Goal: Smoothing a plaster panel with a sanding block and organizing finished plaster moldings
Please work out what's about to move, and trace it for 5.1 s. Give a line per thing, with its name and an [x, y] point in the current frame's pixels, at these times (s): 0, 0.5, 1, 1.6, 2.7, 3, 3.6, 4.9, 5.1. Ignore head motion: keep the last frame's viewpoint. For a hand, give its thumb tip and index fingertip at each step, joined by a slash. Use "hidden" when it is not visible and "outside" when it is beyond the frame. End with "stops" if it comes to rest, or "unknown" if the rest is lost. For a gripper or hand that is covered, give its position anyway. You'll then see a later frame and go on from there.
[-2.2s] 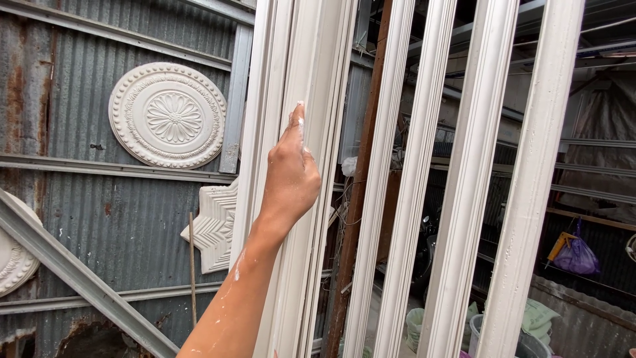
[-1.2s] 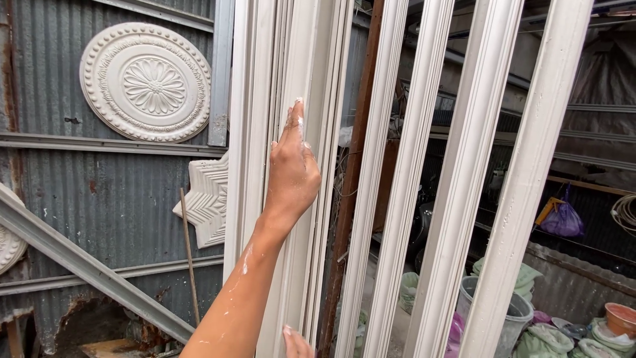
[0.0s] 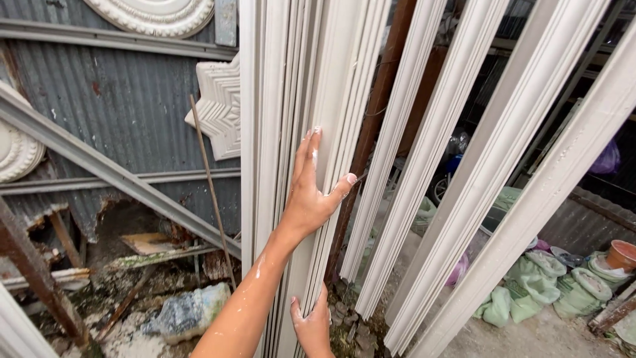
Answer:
long white plaster molding: [330, 164] [313, 206] [331, 262] hidden hidden hidden hidden hidden hidden
left hand: [351, 176]/[319, 130] [340, 207]/[296, 162] [309, 259]/[276, 225] outside outside outside outside outside outside
right hand: [295, 296]/[322, 282] [292, 312]/[310, 292] outside outside outside outside outside outside outside

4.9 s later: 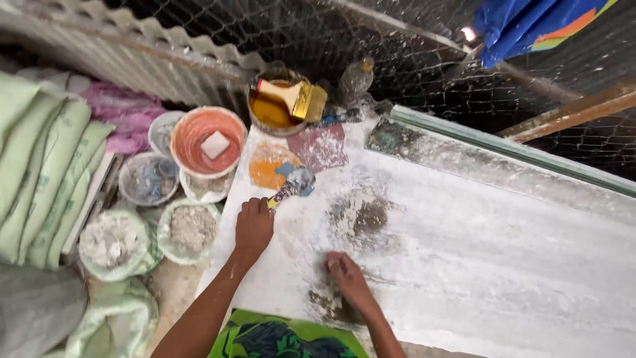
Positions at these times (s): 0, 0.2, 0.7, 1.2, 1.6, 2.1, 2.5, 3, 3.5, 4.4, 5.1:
putty knife with purple and yellow handle: [288, 188] [296, 158] [289, 150] stops
blue contoured scraper: [298, 179] [298, 179] [295, 177] [302, 177] [305, 181] [302, 169] stops
orange plastic scraper: [271, 166] [271, 166] [271, 166] [276, 170] [277, 173] [271, 224] [296, 255] [353, 299] [343, 294] [345, 248] [413, 223]
left hand: [271, 212]/[264, 202] [271, 171]/[268, 159] [280, 187]/[282, 180] [267, 192]/[282, 183] [264, 194]/[288, 192] [262, 247]/[273, 241] [291, 272]/[308, 270] [352, 311]/[358, 307] [322, 305]/[350, 303] [336, 257]/[341, 261] [404, 222]/[410, 231]
right hand: [330, 261]/[326, 256] [311, 250]/[308, 248] [300, 190]/[315, 182] [317, 180]/[324, 179] [319, 180]/[326, 180] [322, 176]/[324, 180] [379, 269]/[383, 265] outside/[394, 355] outside [451, 304]/[471, 305] [457, 301]/[473, 299]

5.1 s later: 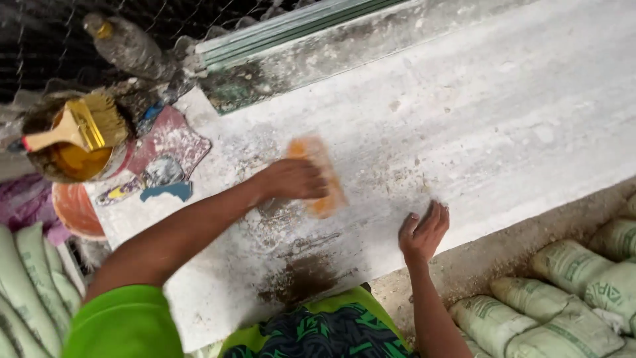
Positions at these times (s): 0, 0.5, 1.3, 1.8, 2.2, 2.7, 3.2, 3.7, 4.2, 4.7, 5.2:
orange plastic scraper: [316, 177] [285, 168] [361, 191] [365, 236] [376, 239] [534, 198] [439, 166] [534, 113] [363, 122] [590, 49] [520, 225]
left hand: [315, 174]/[327, 179] [285, 180]/[297, 182] [348, 200]/[374, 203] [336, 242]/[380, 247] [368, 254]/[393, 250] [533, 207]/[548, 208] [441, 177]/[451, 177] [538, 118]/[532, 129] [360, 114]/[352, 110] [596, 35]/[570, 22] [516, 231]/[497, 228]
right hand: [415, 216]/[433, 202] [414, 211]/[432, 198] [443, 225]/[455, 209] [474, 279]/[475, 271] [474, 289]/[475, 286] [550, 220]/[546, 217] [579, 165]/[583, 159] [578, 159]/[583, 153] [617, 142]/[623, 129] outside [608, 125]/[594, 121]

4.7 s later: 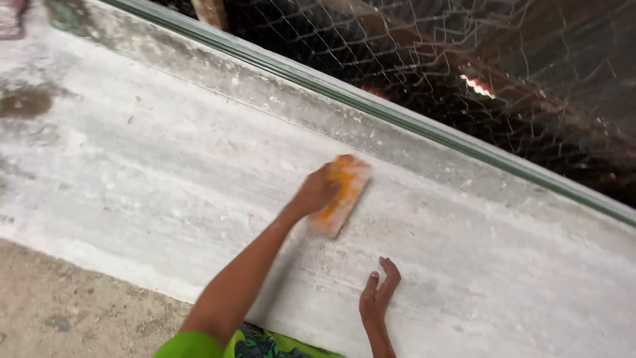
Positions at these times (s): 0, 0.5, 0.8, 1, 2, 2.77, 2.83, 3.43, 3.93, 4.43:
orange plastic scraper: [341, 195] [192, 309] [185, 328] [179, 314] [261, 317] [247, 247] [220, 257] [387, 243] [474, 253] [298, 303]
left hand: [341, 182]/[341, 166] [175, 306]/[173, 296] [169, 322]/[167, 303] [162, 304]/[171, 297] [244, 311]/[250, 307] [241, 239]/[232, 226] [217, 249]/[209, 235] [391, 225]/[396, 217] [480, 235]/[488, 227] [301, 294]/[292, 285]
right hand: [377, 274]/[382, 261] [332, 276]/[328, 267] [295, 297]/[286, 295] [309, 299]/[302, 295] [429, 311]/[426, 300] [468, 309]/[470, 295] [475, 308]/[480, 296] [480, 309]/[486, 296] [480, 314]/[487, 299] [479, 322]/[482, 301]

